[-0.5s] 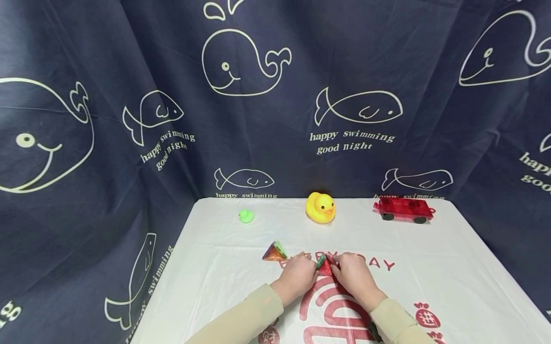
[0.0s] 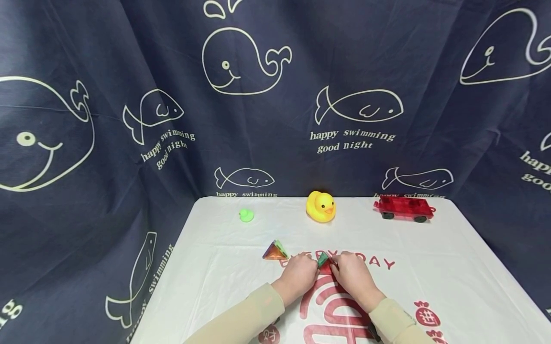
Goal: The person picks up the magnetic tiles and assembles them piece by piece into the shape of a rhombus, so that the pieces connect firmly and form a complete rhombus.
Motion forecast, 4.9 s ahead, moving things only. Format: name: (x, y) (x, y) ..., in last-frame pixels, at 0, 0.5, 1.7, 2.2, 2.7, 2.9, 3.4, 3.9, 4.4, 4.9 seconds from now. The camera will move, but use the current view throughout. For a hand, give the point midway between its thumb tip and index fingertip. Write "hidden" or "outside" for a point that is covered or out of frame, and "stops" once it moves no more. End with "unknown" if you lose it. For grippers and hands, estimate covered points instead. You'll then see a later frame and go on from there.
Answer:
orange, purple and green magnetic tile pyramid: (275, 251) (275, 251) (275, 251) (276, 251) (276, 251) (278, 252) (279, 254) (282, 256) (285, 257) (288, 258)
left hand: (320, 272) (321, 271) (276, 236) (277, 245) (277, 247) (278, 248) (279, 250) (283, 253) (287, 257) (291, 258)

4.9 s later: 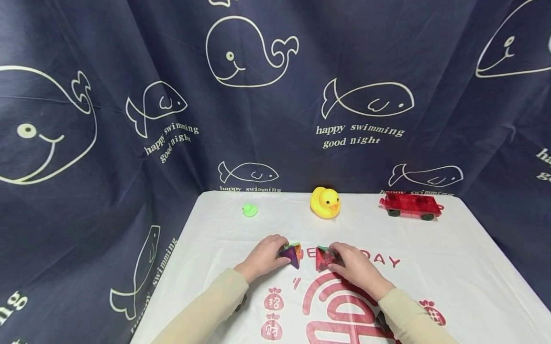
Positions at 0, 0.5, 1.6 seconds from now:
right hand: (333, 260) (327, 258) (322, 256)

